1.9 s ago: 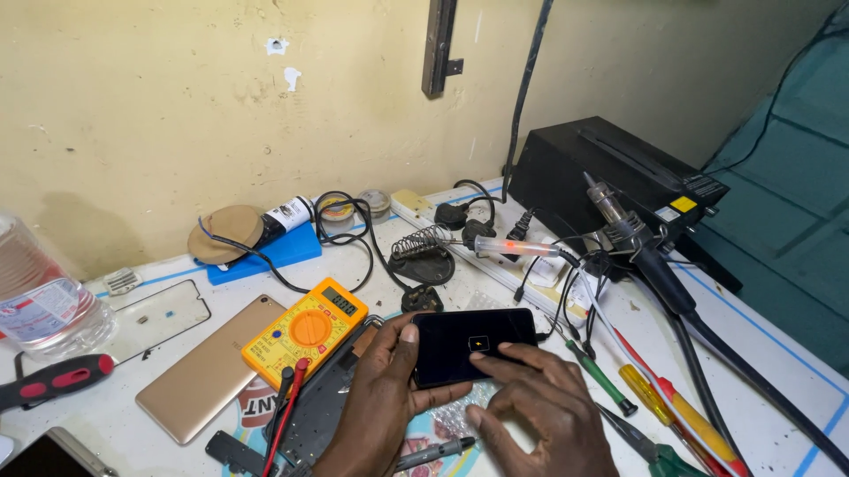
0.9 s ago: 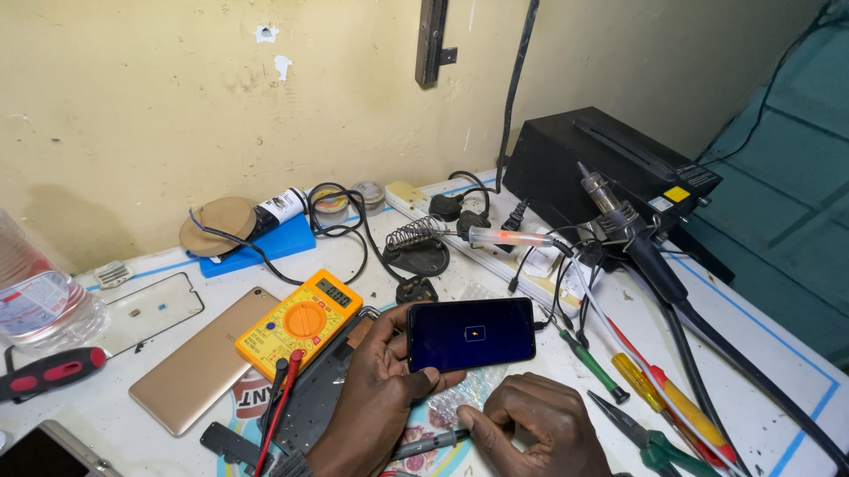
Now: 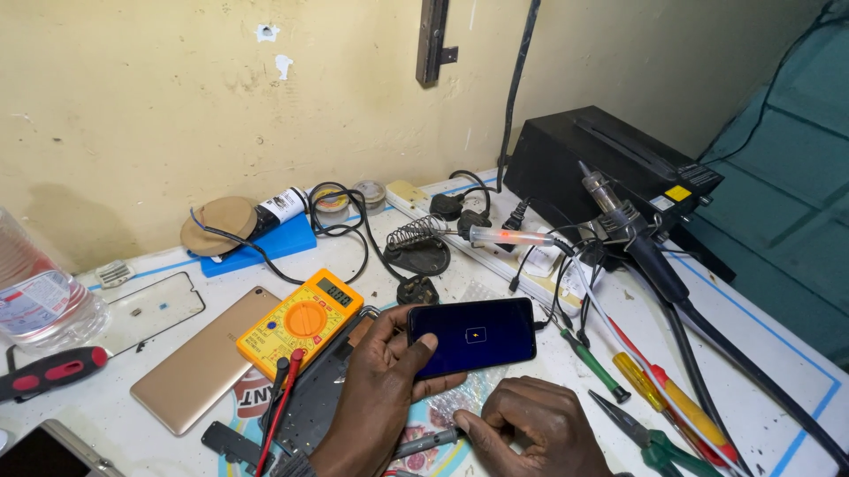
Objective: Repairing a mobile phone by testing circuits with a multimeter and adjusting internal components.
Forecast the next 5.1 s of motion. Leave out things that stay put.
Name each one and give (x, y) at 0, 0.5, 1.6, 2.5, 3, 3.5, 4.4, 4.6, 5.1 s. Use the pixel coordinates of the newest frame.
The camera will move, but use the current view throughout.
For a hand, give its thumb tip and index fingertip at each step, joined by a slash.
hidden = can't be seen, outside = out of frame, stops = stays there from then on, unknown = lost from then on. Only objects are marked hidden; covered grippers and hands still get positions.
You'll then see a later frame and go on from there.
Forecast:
black smartphone with exposed battery: (472, 335) (470, 332) (468, 330) (470, 332) (470, 325) (461, 329) (489, 387) stops
black charging cable: (553, 307) (552, 306) (550, 303) (562, 302) (563, 299) (558, 294) (532, 282) (539, 280) (546, 282)
left hand: (431, 333)/(431, 315) (445, 362)/(428, 309) (421, 345)/(422, 307) (431, 338)/(421, 305) (455, 362)/(450, 313) (448, 349)/(447, 318) (442, 446)/(490, 341) (448, 446)/(491, 336) (459, 444)/(492, 333)
right hand: (456, 412)/(494, 436) (457, 413)/(491, 435) (504, 366)/(517, 394) (540, 342)/(547, 311) (532, 352)/(542, 307) (526, 350)/(534, 303) (543, 346)/(540, 301) (549, 348)/(545, 300) (549, 353)/(547, 297)

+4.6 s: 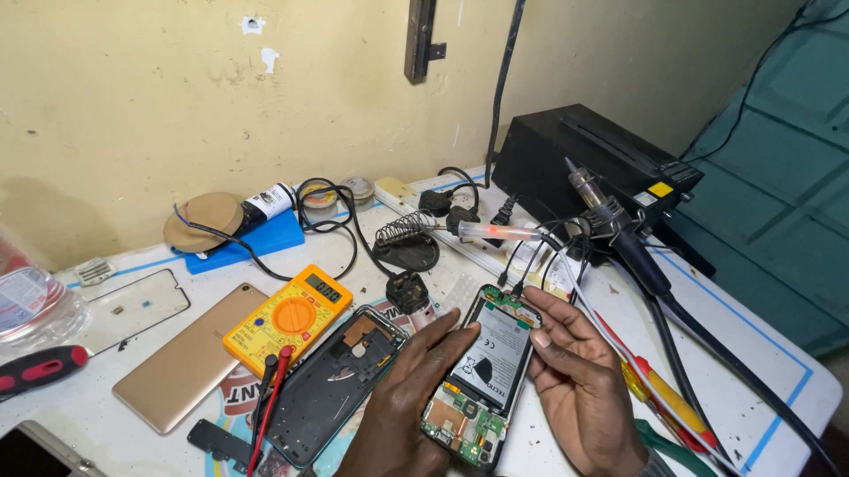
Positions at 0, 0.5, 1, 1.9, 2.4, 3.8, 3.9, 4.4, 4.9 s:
black smartphone with exposed battery: (482, 376) (482, 380) (481, 377) (437, 328) (433, 323) (435, 324) (435, 324) (451, 369) (468, 352)
black charging cable: (525, 272) (532, 273) (535, 272) (528, 291) (529, 301) (531, 325) (530, 328) (517, 292) (518, 266)
left hand: (436, 437)/(478, 327) (447, 433)/(479, 323) (485, 403)/(475, 318) (443, 338)/(442, 309) (447, 350)/(437, 306) (436, 338)/(437, 308) (435, 338)/(435, 306) (434, 406)/(457, 339) (430, 383)/(439, 377)
right hand: (535, 338)/(531, 291) (535, 343)/(533, 289) (538, 341)/(536, 293) (535, 337)/(518, 299) (533, 339)/(519, 313) (522, 338)/(524, 325) (520, 339)/(522, 329) (526, 322)/(474, 308) (509, 348)/(529, 306)

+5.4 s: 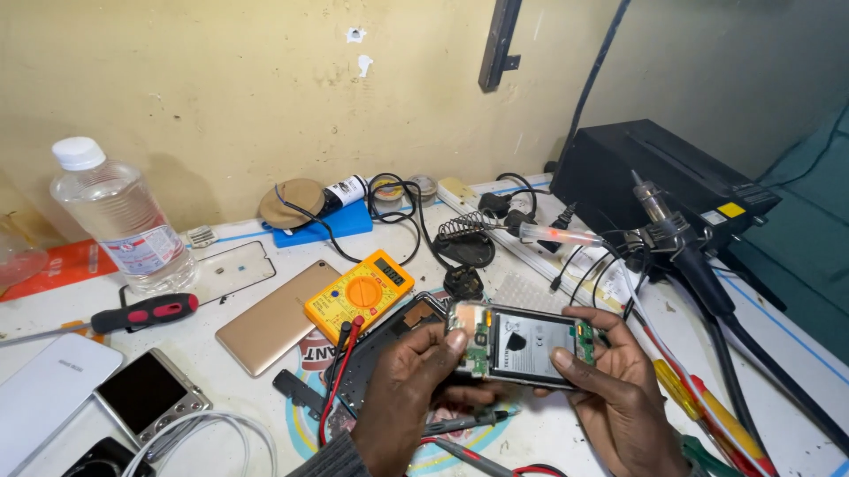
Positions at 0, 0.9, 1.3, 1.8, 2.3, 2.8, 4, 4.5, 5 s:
black smartphone with exposed battery: (520, 346) (498, 398) (478, 388) (490, 377) (497, 364) (494, 371) (572, 401) (539, 382) (508, 364)
black motherboard cover with blue sticker: hidden (424, 330) (424, 330) (424, 330) (424, 330) (424, 330) (424, 330) (428, 317) (495, 266)
left hand: (463, 333)/(478, 347) (491, 376)/(505, 351) (492, 362)/(494, 330) (472, 332)/(520, 345) (469, 342)/(513, 340) (465, 329)/(527, 354) (511, 369)/(541, 381) unknown
right hand: (559, 354)/(568, 313) (542, 302)/(547, 319) (500, 295)/(501, 299) (506, 312)/(502, 300) (532, 304)/(537, 289) (530, 311)/(533, 300) (511, 272)/(497, 274) (422, 328)/(412, 306) (504, 275)/(517, 268)

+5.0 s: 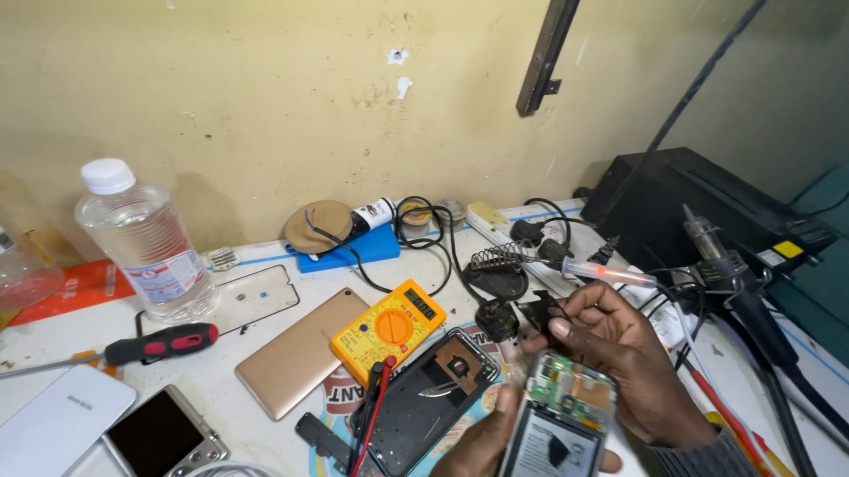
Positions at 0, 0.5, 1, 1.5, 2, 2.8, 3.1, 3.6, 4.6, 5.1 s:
black smartphone with exposed battery: (560, 427) (521, 426) (519, 428) (519, 426) (522, 425) (523, 435) (522, 436) (526, 451) (529, 448) (539, 453)
black motherboard cover with blue sticker: (541, 313) (543, 344) (531, 370) (530, 372) (529, 376) (529, 391) (527, 397) (527, 401) (529, 409) (541, 420)
green precision screwdriver: (688, 424) (688, 424) (688, 424) (688, 424) (688, 424) (688, 424) (688, 424) (630, 395) (515, 336) (494, 375)
left hand: (499, 381)/(578, 398) (474, 373)/(563, 409) (493, 369)/(499, 359) (498, 371)/(486, 367) (499, 375)/(500, 363) (506, 377)/(515, 367) (513, 381)/(524, 368) (521, 393)/(533, 382) (564, 451)/(551, 396) (571, 456)/(586, 421)
right hand: (554, 325)/(567, 317) (573, 373)/(573, 349) (545, 399)/(547, 383) (547, 398)/(541, 371) (550, 375)/(538, 354) (542, 365)/(533, 357) (535, 366)/(539, 382) (614, 363)/(608, 388) (518, 342)/(510, 326) (492, 363)/(498, 365)

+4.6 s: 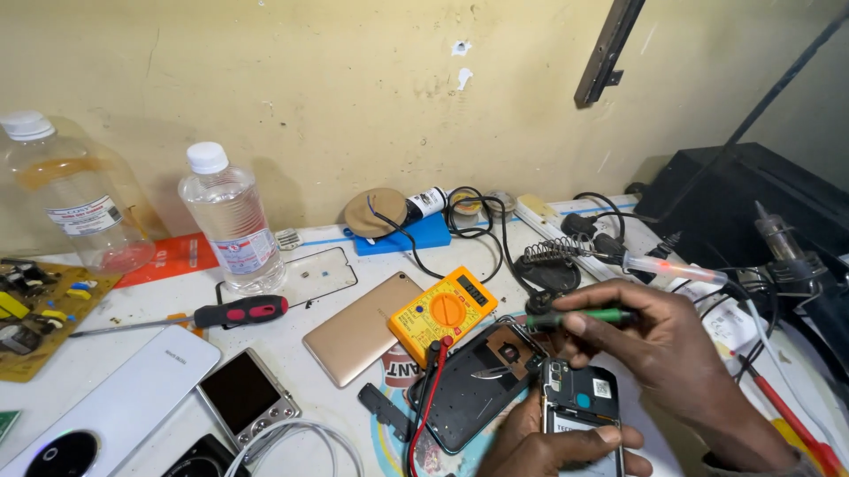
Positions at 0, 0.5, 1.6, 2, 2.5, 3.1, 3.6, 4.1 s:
black smartphone with exposed battery: (582, 427) (594, 430) (534, 409) (535, 412) (536, 413) (526, 410) stops
black motherboard cover with blue sticker: (582, 391) (595, 400) (513, 343) (515, 344) (515, 341) (503, 337) stops
green precision screwdriver: (570, 319) (546, 354) (669, 355) (671, 371) (679, 379) (701, 403) stops
left hand: (621, 430)/(604, 380) (629, 434)/(642, 405) (578, 390)/(565, 348) (575, 382)/(567, 345) (579, 384)/(570, 345) (568, 374)/(553, 335) stops
right hand: (573, 326)/(564, 311) (544, 346)/(550, 348) (676, 350)/(668, 344) (669, 364)/(665, 360) (673, 372)/(671, 371) (684, 398)/(691, 392) (681, 396)/(688, 391) (675, 396)/(687, 392)

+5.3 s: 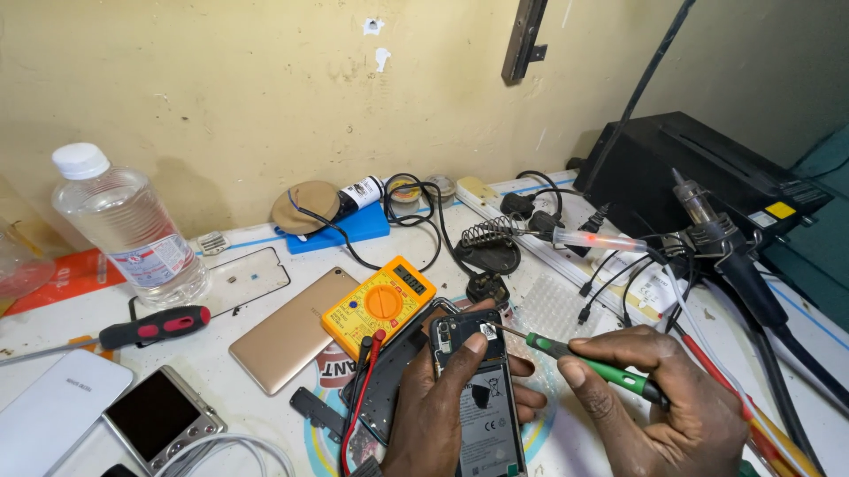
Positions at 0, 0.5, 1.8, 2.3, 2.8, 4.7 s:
black smartphone with exposed battery: (480, 401) (480, 401) (476, 424) (483, 431) (486, 417) (514, 438)
black motherboard cover with blue sticker: (470, 337) (471, 336) (460, 350) (467, 354) (474, 346) (515, 412)
green precision screwdriver: (570, 355) (558, 356) (507, 312) (512, 311) (608, 256) (481, 338)
left hand: (482, 333)/(489, 306) (475, 330)/(492, 303) (460, 342)/(482, 305) (470, 346)/(487, 307) (483, 342)/(500, 341) (551, 438)/(566, 428)
right hand: (574, 351)/(583, 341) (557, 354)/(572, 340) (522, 327)/(524, 303) (512, 324)/(512, 309) (623, 266)/(605, 248) (487, 341)/(474, 327)

